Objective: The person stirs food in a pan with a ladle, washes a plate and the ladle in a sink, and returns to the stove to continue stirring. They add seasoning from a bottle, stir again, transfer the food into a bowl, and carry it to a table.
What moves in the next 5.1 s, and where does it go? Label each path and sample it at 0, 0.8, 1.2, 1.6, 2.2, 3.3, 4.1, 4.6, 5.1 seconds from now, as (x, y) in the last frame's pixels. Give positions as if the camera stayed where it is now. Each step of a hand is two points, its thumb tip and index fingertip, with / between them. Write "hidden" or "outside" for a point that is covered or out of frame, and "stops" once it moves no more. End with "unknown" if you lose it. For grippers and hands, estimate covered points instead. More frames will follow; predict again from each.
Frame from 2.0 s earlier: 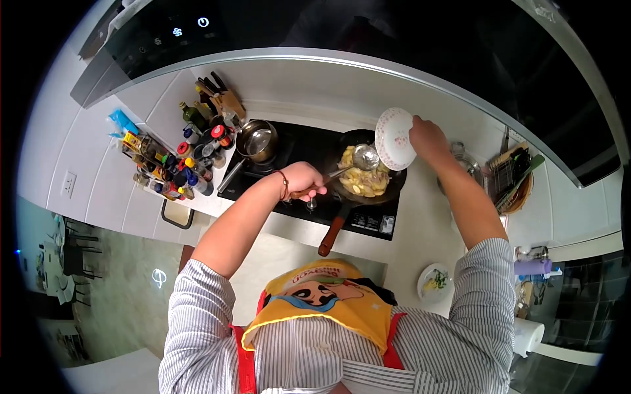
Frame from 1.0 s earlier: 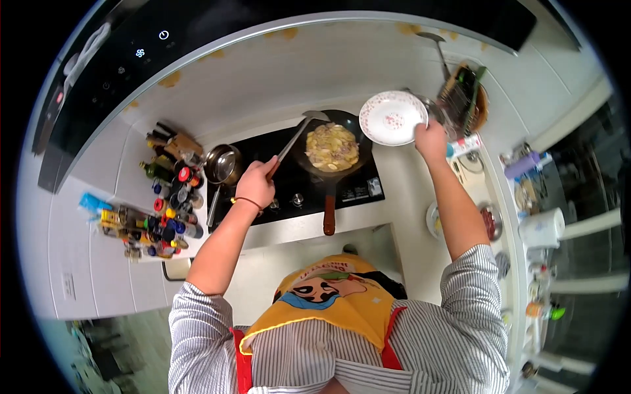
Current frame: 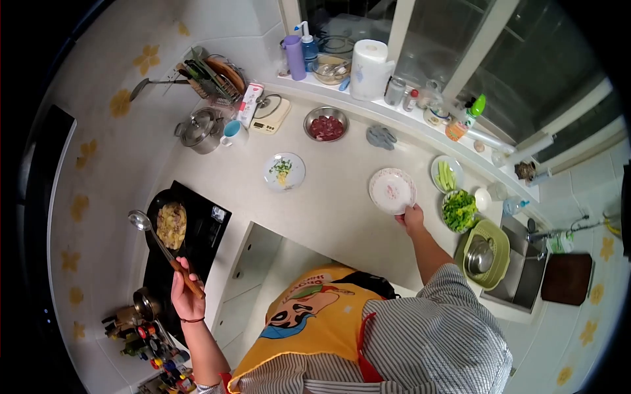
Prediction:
white floral plate: (392, 190) (265, 264) hidden hidden hidden hidden hidden hidden hidden
steel ladle with wooden handle: (164, 250) (153, 260) (141, 232) (153, 220) (146, 229) (137, 214) (148, 230) (145, 227) (142, 230)
left hand: (176, 274)/(177, 259) (183, 279)/(176, 264) (185, 286)/(179, 281) (188, 280)/(195, 278) (183, 274)/(195, 280) stops
right hand: (406, 207)/(402, 203) (193, 284)/(194, 279) (161, 239)/(155, 227) (169, 218)/(163, 211) (155, 212)/(150, 212) (151, 206)/(147, 201) (158, 222)/(153, 218) (156, 212)/(151, 210) (150, 217)/(149, 215)

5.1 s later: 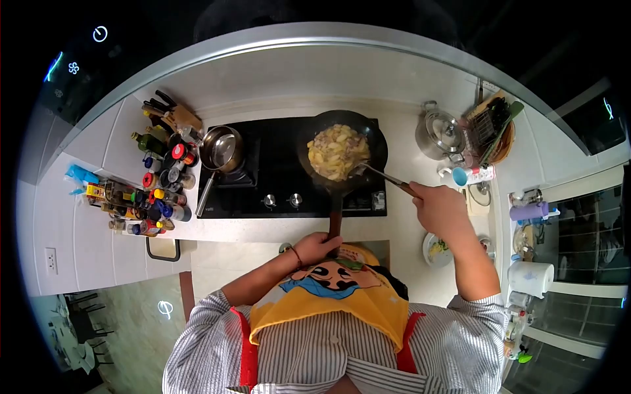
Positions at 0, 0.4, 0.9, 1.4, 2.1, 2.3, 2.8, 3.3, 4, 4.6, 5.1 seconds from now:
steel ladle with wooden handle: (385, 175) (391, 175) (386, 182) (375, 177) (364, 176) (356, 167) (340, 163) (354, 160) (367, 149) (366, 146) (364, 143)
right hand: (418, 199)/(414, 188) (427, 196)/(427, 191) (421, 197)/(422, 194) (409, 192)/(412, 192) (400, 191)/(397, 182) (395, 191)/(389, 176) (381, 192)/(370, 175) (384, 182)/(378, 166) (388, 179)/(390, 166) (386, 177)/(386, 162) (386, 173)/(386, 159)

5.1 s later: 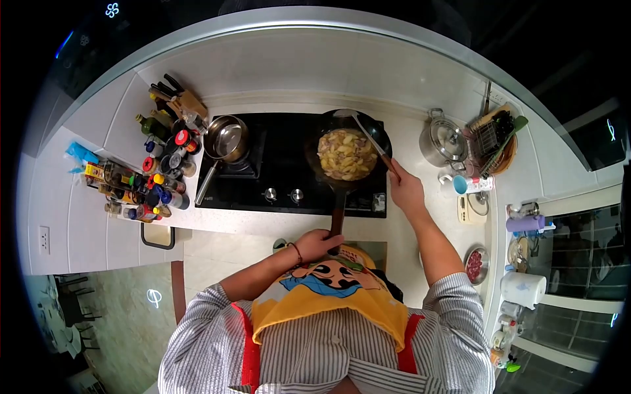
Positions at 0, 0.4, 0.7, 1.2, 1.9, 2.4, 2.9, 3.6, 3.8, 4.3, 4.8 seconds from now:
steel ladle with wooden handle: (373, 143) (375, 147) (379, 149) (380, 152) (380, 151) (371, 149) (362, 157) (382, 158) (392, 167) (384, 156) (376, 160)
right hand: (392, 174)/(393, 160) (393, 176)/(394, 162) (398, 179)/(399, 166) (401, 181)/(403, 169) (402, 180)/(403, 167) (393, 178)/(394, 164) (389, 182)/(390, 172) (415, 189)/(412, 173) (422, 193)/(419, 179) (404, 186)/(405, 175) (400, 185)/(400, 175)

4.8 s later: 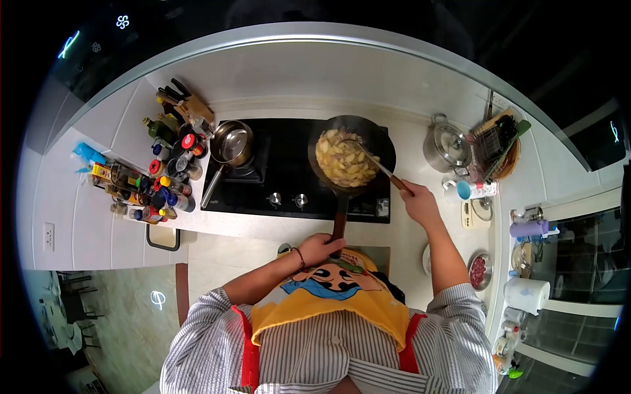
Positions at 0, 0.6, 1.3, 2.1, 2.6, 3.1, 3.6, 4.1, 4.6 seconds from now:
steel ladle with wooden handle: (379, 165) (377, 166) (381, 159) (395, 175) (389, 167) (379, 178) (391, 173) (383, 175) (391, 176)
right hand: (402, 190)/(402, 180) (397, 188)/(397, 179) (401, 184)/(402, 174) (424, 198)/(419, 185) (414, 195)/(412, 184) (407, 203)/(405, 191) (424, 200)/(420, 184) (412, 200)/(411, 186) (418, 200)/(417, 188)

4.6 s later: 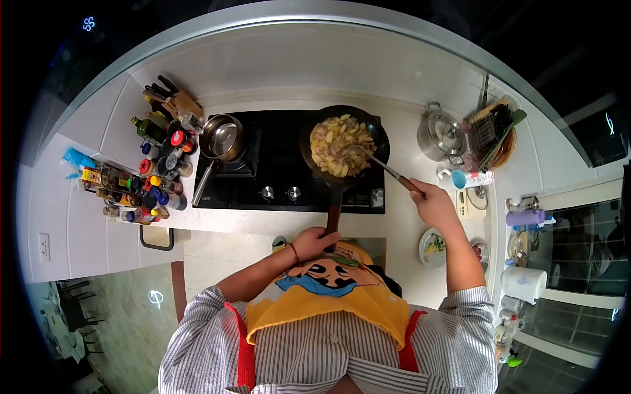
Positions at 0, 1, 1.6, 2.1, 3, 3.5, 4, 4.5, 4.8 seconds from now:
steel ladle with wooden handle: (385, 167) (358, 154) (388, 166) (396, 173) (363, 169) (328, 163) (310, 124) (329, 112) (359, 111)
right hand: (414, 191)/(413, 180) (382, 178)/(382, 167) (423, 191)/(418, 176) (425, 195)/(421, 182) (397, 190)/(386, 182) (331, 166)/(338, 153) (311, 100)/(326, 102) (333, 80)/(349, 90) (374, 85)/(385, 97)

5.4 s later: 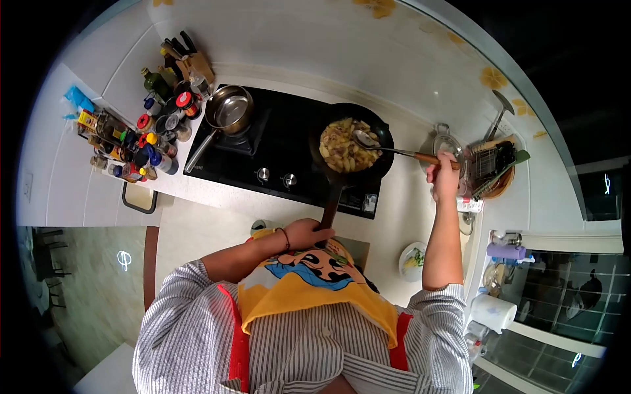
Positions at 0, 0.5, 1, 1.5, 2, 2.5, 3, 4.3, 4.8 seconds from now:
steel ladle with wooden handle: (402, 152) (406, 154) (409, 163) (408, 173) (416, 148) (388, 123) (349, 117) (384, 190) (400, 186)
left hand: (334, 232)/(321, 239) (336, 233)/(324, 241) (335, 232)/(325, 241) (292, 187)/(290, 176) (295, 182)/(288, 177) (335, 229)/(330, 233) (335, 235)/(327, 238) stops
right hand: (446, 149)/(437, 156) (453, 155)/(437, 161) (456, 167)/(440, 170) (458, 181)/(438, 181) (450, 156)/(442, 154) (424, 110)/(419, 114) (358, 101)/(366, 104) (411, 225)/(404, 214) (430, 212)/(426, 201)

